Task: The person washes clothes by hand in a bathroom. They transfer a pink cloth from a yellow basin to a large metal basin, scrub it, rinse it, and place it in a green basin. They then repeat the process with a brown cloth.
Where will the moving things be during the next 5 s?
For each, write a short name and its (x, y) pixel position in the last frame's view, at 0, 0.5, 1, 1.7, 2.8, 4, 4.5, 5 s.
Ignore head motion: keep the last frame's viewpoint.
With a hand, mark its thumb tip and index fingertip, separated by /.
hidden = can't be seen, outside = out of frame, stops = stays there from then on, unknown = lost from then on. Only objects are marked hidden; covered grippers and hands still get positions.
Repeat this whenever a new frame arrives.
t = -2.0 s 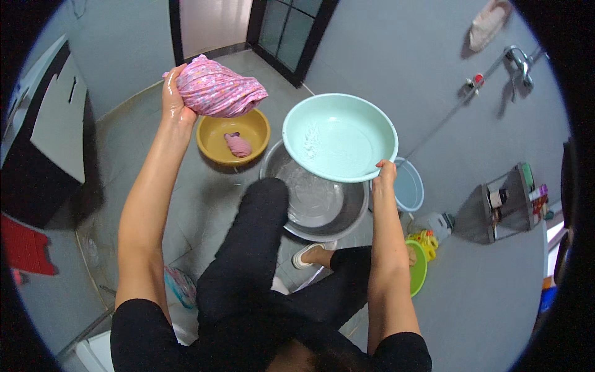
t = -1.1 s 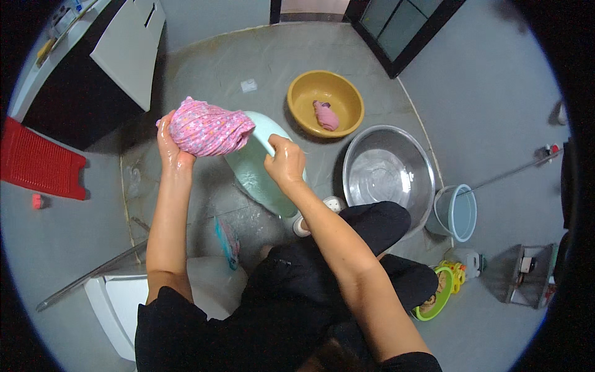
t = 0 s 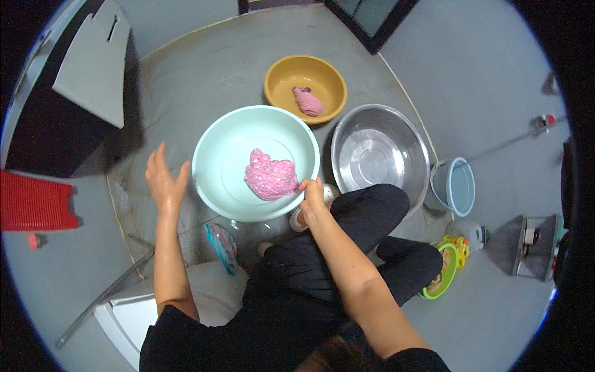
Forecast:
mint green plastic basin: (256, 163) (254, 149) (234, 164) (244, 169) stops
pink towel with purple trim: (308, 101) (308, 101) (308, 101) (308, 101) (283, 107) (299, 105) (405, 153) (357, 156)
left hand: (188, 168)/(164, 147) (220, 191)/(222, 186) (224, 195)/(226, 198) (226, 156)/(229, 157) (278, 129)/(276, 107) (289, 100)/(289, 98) (386, 149)/(382, 135) (357, 174)/(365, 166)
right hand: (300, 185)/(304, 172) (301, 154)/(319, 145) (456, 290)/(456, 285) (422, 292)/(421, 288) (356, 188)/(354, 186) (346, 213)/(347, 209) (368, 178)/(366, 172) (374, 192)/(374, 194)

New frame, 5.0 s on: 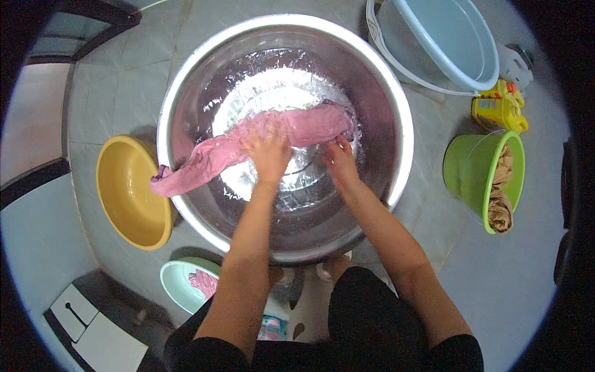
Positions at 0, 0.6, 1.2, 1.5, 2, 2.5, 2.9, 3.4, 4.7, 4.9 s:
pink towel with purple trim: (260, 138) (278, 138) (291, 168) (285, 151) (291, 166) (291, 159) (306, 155) (295, 157) (294, 136) (293, 133)
left hand: (289, 147)/(287, 127) (314, 184)/(316, 166) (287, 191)/(294, 168) (279, 148)/(273, 131) (278, 196)/(281, 180) (278, 134)/(270, 123) (344, 153)/(340, 148) (277, 142)/(270, 130) (298, 157)/(294, 135) (289, 144)/(286, 124)
right hand: (332, 141)/(338, 134) (329, 151)/(344, 139) (317, 196)/(317, 169) (317, 193)/(317, 170) (314, 171)/(310, 147) (309, 123)/(310, 116) (310, 132)/(298, 131) (310, 152)/(317, 135) (317, 150)/(338, 124) (322, 151)/(332, 124)

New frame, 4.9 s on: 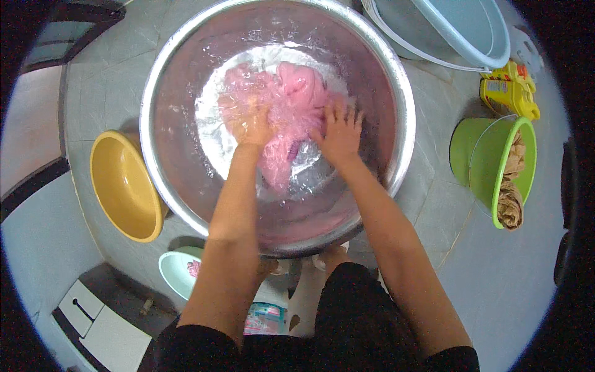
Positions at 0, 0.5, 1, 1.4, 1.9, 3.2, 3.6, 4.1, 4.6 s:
pink towel with purple trim: (286, 113) (289, 117) (282, 120) (289, 123) (266, 150) (271, 124) (278, 109) (285, 114) (280, 153)
left hand: (284, 125)/(280, 105) (261, 177)/(274, 171) (268, 119)/(252, 102) (277, 131)/(274, 112) (226, 149)/(227, 136) (269, 123)/(243, 108) (284, 124)/(270, 97) (264, 127)/(251, 96) (278, 190)/(281, 167)
right hand: (318, 132)/(329, 103) (305, 130)/(302, 105) (313, 161)/(319, 136) (317, 180)/(320, 167) (288, 173)/(283, 155) (315, 111)/(319, 102) (345, 109)/(344, 105) (341, 114)/(344, 109) (325, 134)/(332, 125)

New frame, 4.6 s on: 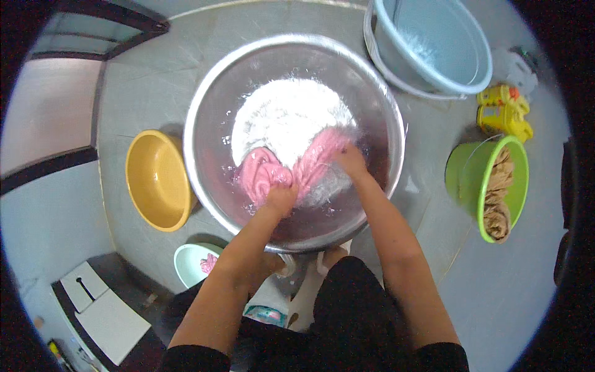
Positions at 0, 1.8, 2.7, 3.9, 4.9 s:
pink towel with purple trim: (292, 169) (282, 116) (245, 208) (272, 189) (248, 177)
left hand: (288, 201)/(293, 181) (172, 113)/(230, 84) (193, 128)/(210, 123) (371, 265)/(361, 254) (320, 218)/(315, 210)
right hand: (331, 155)/(338, 147) (290, 91)/(282, 73) (254, 246)/(207, 194) (225, 181)/(251, 185) (215, 178)/(231, 161)

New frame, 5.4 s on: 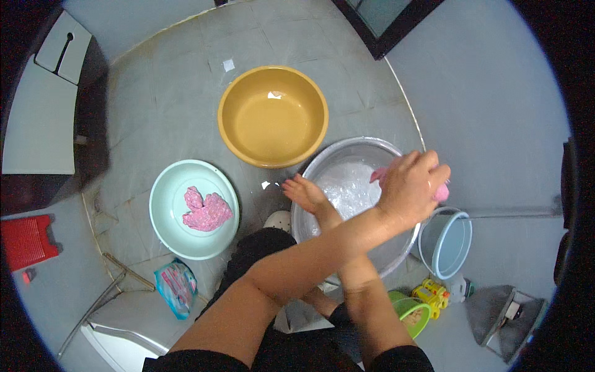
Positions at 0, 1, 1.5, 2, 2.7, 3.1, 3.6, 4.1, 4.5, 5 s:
pink towel with purple trim: (414, 184) (444, 180) (438, 171) (441, 172) (398, 140) (395, 140) (364, 121) (357, 123) (360, 123) (391, 107)
yellow plastic basin: (273, 116) (289, 123) (253, 115) (318, 134) (401, 234) (369, 221) (337, 166) (319, 124) (363, 140) (324, 89)
left hand: (436, 191)/(439, 181) (442, 179)/(442, 169) (431, 170)/(429, 162) (443, 182)/(440, 172) (426, 135)/(418, 125) (415, 126)/(406, 119) (384, 101)/(371, 98) (370, 101)/(359, 97) (364, 97)/(352, 91) (389, 104)/(375, 94)
right hand: (297, 175)/(288, 178) (284, 112)/(294, 119) (244, 152)/(250, 147) (372, 151)/(377, 148) (402, 252)/(412, 243) (393, 247)/(403, 237) (377, 201)/(385, 186) (355, 159)/(360, 147) (383, 165)/(394, 152) (373, 106)/(363, 96)

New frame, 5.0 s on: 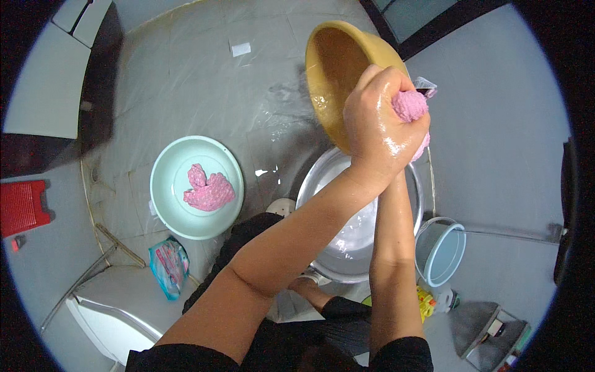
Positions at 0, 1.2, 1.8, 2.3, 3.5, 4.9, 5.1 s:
pink towel with purple trim: (412, 112) (292, 139) stops
yellow plastic basin: (351, 84) (309, 112) (285, 110) (293, 114) stops
brown cloth: (396, 324) (396, 324) (396, 324) (396, 324) (396, 324) (430, 369) (449, 360)
left hand: (418, 109)/(409, 97) (423, 126)/(424, 117) (439, 149)/(441, 146) (445, 208)/(447, 204) (402, 244)/(412, 240) (406, 225)/(410, 222) (406, 227)/(409, 222)
right hand: (394, 108)/(385, 97) (339, 151)/(340, 144) (312, 130)/(319, 123) (395, 244)/(396, 234) (399, 269)/(403, 256) outside unknown

